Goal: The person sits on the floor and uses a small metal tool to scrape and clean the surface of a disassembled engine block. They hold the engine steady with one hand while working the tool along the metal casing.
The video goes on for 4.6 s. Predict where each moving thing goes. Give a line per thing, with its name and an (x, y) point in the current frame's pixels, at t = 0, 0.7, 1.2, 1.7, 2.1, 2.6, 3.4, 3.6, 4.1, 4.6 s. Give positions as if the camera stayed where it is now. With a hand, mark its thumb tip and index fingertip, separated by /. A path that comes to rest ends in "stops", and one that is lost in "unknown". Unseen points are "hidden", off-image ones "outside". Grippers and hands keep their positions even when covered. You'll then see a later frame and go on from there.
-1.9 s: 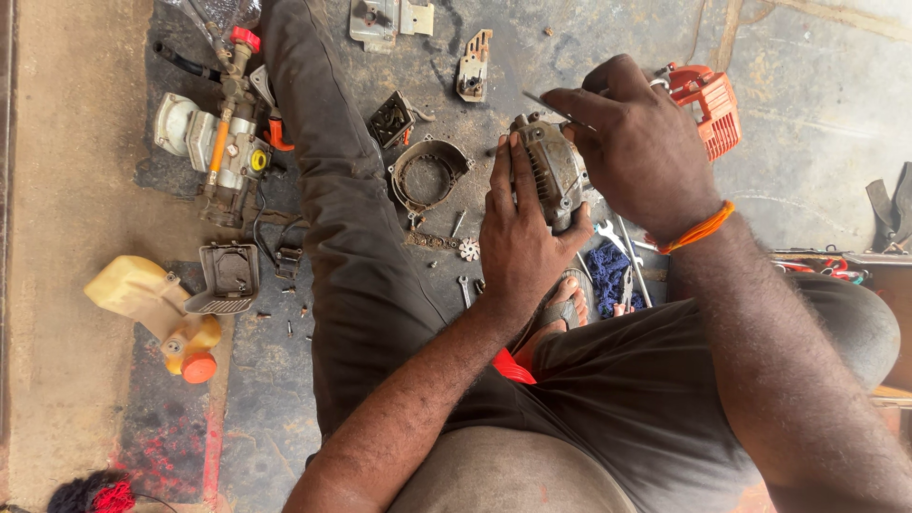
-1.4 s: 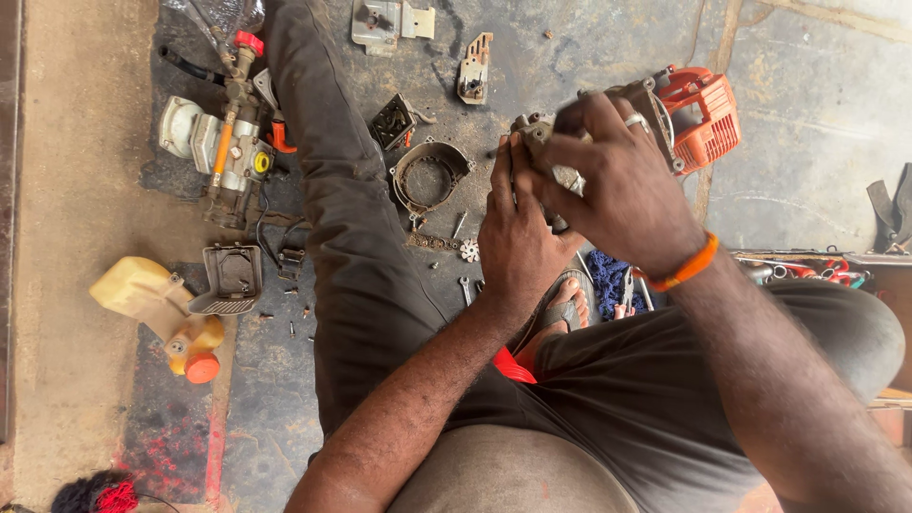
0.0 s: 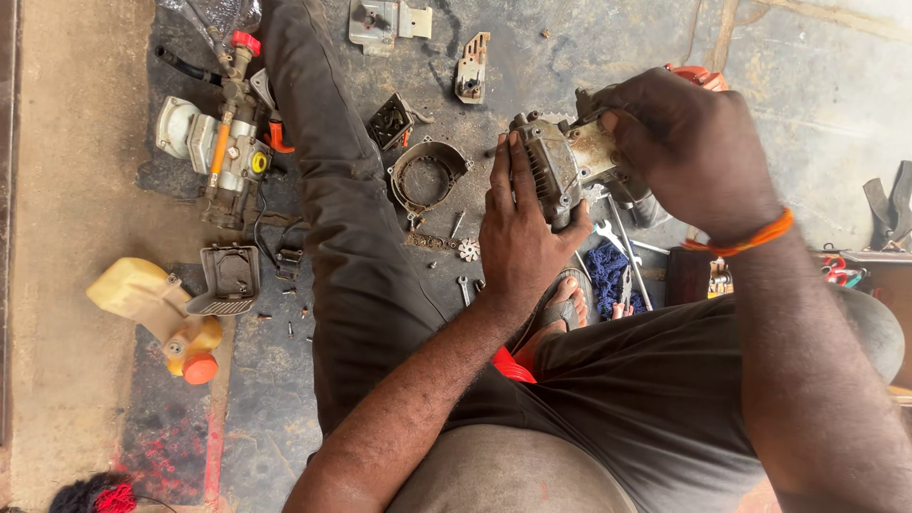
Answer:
grey metal engine block: (581, 154) (581, 156) (576, 155) (576, 155) (574, 158) (576, 157) (561, 159) (560, 162) (574, 153) (587, 155)
thin metal hex key: hidden (629, 68) (628, 76) hidden hidden hidden (574, 80) (540, 118) (581, 156) (616, 128)
right hand: (614, 126)/(614, 115) (614, 108)/(607, 104) (593, 121)/(594, 113) (592, 124)/(597, 115) (583, 117)/(594, 113) (576, 122)/(594, 118) (578, 116)/(571, 68) (567, 135)/(540, 118) (561, 196)/(575, 133) (632, 139)/(646, 94)

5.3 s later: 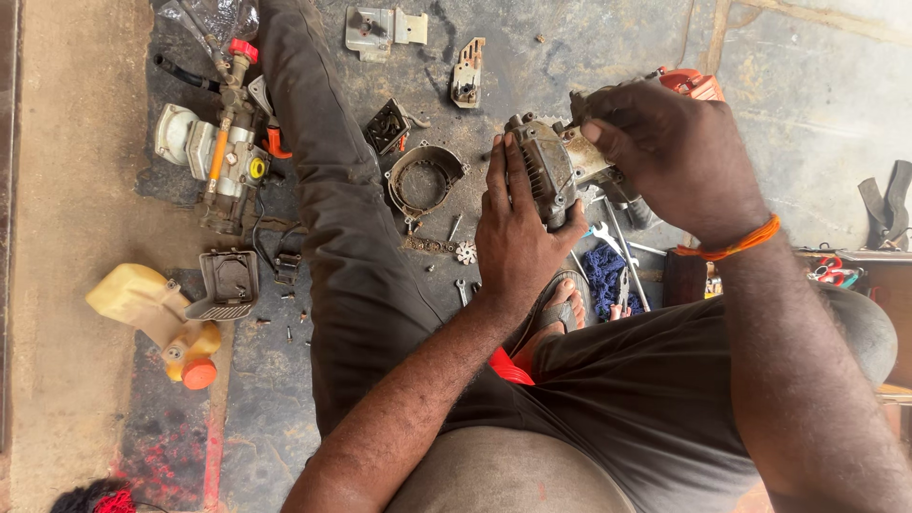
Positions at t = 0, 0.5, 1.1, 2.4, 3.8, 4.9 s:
thin metal hex key: (621, 101) (629, 76) hidden (599, 83) (605, 96) (611, 114)
right hand: (589, 129)/(593, 110) (600, 116)/(600, 107) (592, 109)/(594, 111) (582, 115)/(633, 45) (616, 92)/(656, 71) (637, 142)/(630, 132)

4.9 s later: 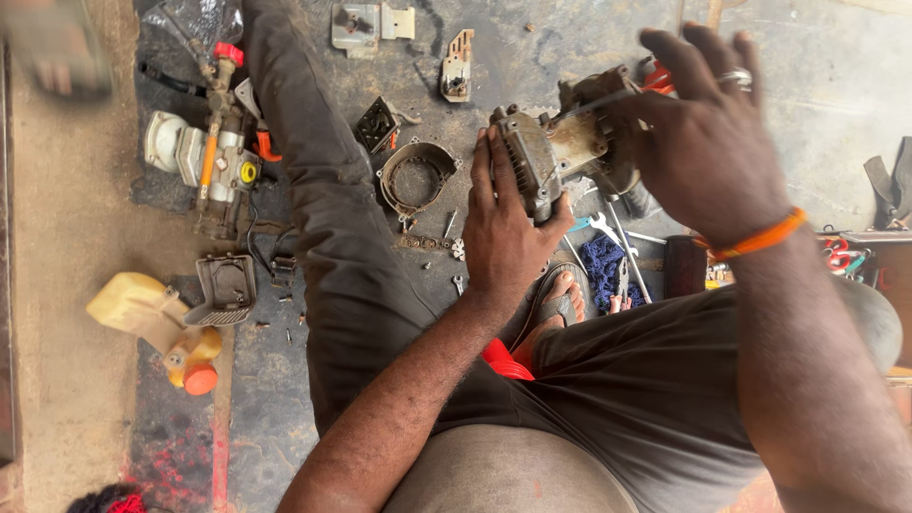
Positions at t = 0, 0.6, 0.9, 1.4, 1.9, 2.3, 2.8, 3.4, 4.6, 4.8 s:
grey metal engine block: (570, 144) (560, 143) (566, 144) (572, 143) (570, 142) (554, 145) (545, 150) (563, 143) (546, 154) (550, 155)
thin metal hex key: (601, 101) (591, 102) (585, 103) (576, 104) (572, 117) (562, 142) (550, 172) (557, 164) (538, 123) (541, 142)
right hand: (629, 129)/(621, 119) (603, 166)/(572, 171) (597, 119)/(570, 89) (621, 106)/(592, 97) (624, 139)/(589, 135) (611, 147)/(567, 155) (591, 156)/(539, 154) (605, 162)/(580, 147) (550, 135)/(546, 123) (566, 131)/(554, 119)

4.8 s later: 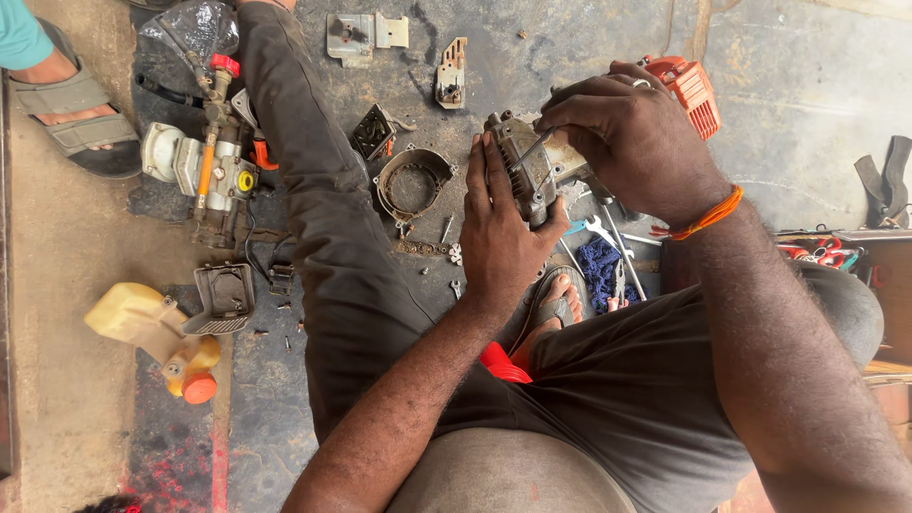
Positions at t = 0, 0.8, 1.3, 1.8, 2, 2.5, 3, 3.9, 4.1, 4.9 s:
grey metal engine block: (544, 160) (559, 149) (540, 159) (565, 146) (565, 145) (569, 146) (562, 145) stops
thin metal hex key: (534, 147) hidden hidden (604, 113) (603, 142) (664, 207) hidden hidden hidden (637, 146)
long silver bolt: hidden hidden hidden (577, 132) (572, 165) (619, 210) hidden hidden hidden hidden
left hand: (562, 198)/(486, 139) (563, 201)/(487, 142) (560, 200)/(487, 142) (564, 201)/(485, 142) (562, 197)/(485, 140) (561, 197)/(486, 142) (554, 194)/(477, 133) (548, 197)/(483, 106) (545, 196)/(477, 111) (558, 201)/(476, 144)
right hand: (559, 136)/(547, 125) (617, 79)/(600, 108) (538, 133)/(561, 128) (612, 96)/(602, 121) (627, 126)/(604, 133) (687, 189)/(651, 198) (568, 301)/(571, 293) (448, 249)/(428, 222) (481, 281)/(470, 277) (632, 172)/(610, 161)

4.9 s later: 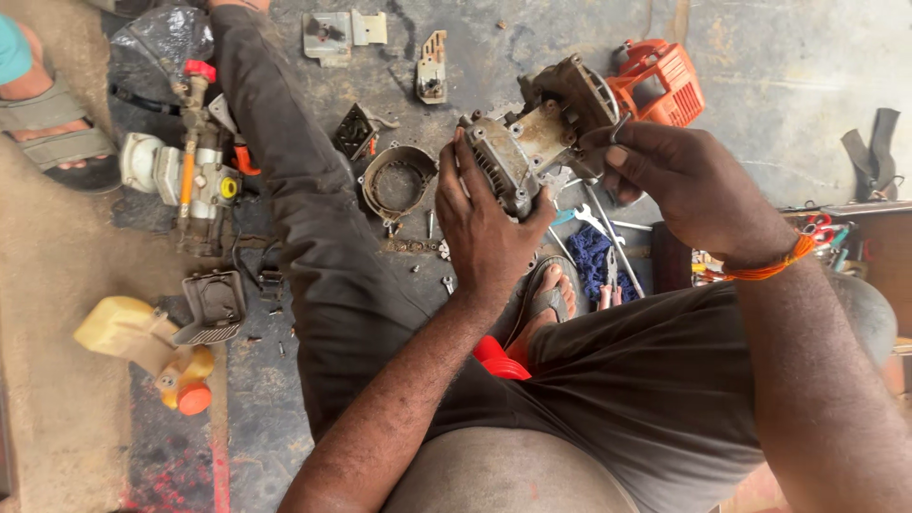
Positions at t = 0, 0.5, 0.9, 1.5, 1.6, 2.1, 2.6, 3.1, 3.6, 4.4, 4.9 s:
thin metal hex key: (618, 131) (616, 139) (617, 92) (599, 149) (602, 150) (599, 153) (606, 138) (585, 133) (584, 131) (578, 163) (594, 162)
left hand: (544, 191)/(457, 137) (549, 191)/(461, 140) (552, 193)/(463, 142) (565, 193)/(461, 141) (572, 199)/(469, 140) (579, 196)/(469, 142) (576, 196)/(472, 144) (575, 193)/(472, 142) (573, 194)/(471, 143) (567, 191)/(470, 140) (562, 191)/(467, 141)
right hand: (615, 157)/(593, 147) (629, 148)/(619, 151) (614, 123)/(614, 105) (599, 144)/(605, 150) (598, 137)/(601, 144) (592, 136)/(595, 147) (582, 143)/(590, 146) (592, 141)/(597, 147) (588, 142)/(595, 151) (580, 179)/(604, 128) (593, 186)/(626, 113)

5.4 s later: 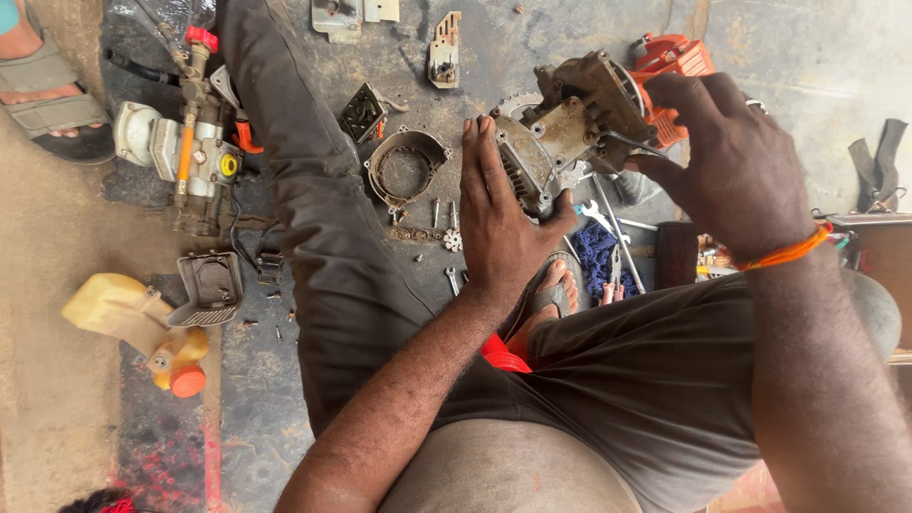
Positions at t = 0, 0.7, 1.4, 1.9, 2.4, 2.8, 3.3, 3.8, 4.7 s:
thin metal hex key: (631, 143) (611, 138) hidden hidden hidden hidden hidden (599, 168) (600, 130)
left hand: (568, 189)/(483, 124) (572, 186)/(486, 127) (608, 213)/(501, 143) (613, 210)/(499, 148) (613, 205)/(503, 141) (608, 200)/(504, 141) (600, 198)/(501, 140) (597, 195)/(501, 136) (585, 185)/(494, 127)
right hand: (634, 164)/(658, 93) (622, 143)/(630, 124) (613, 125)/(627, 112) (608, 128)/(627, 119) (597, 120)/(623, 112) (587, 124)/(616, 112) (569, 175)/(609, 149) (608, 179)/(625, 147) (613, 131)/(620, 121)

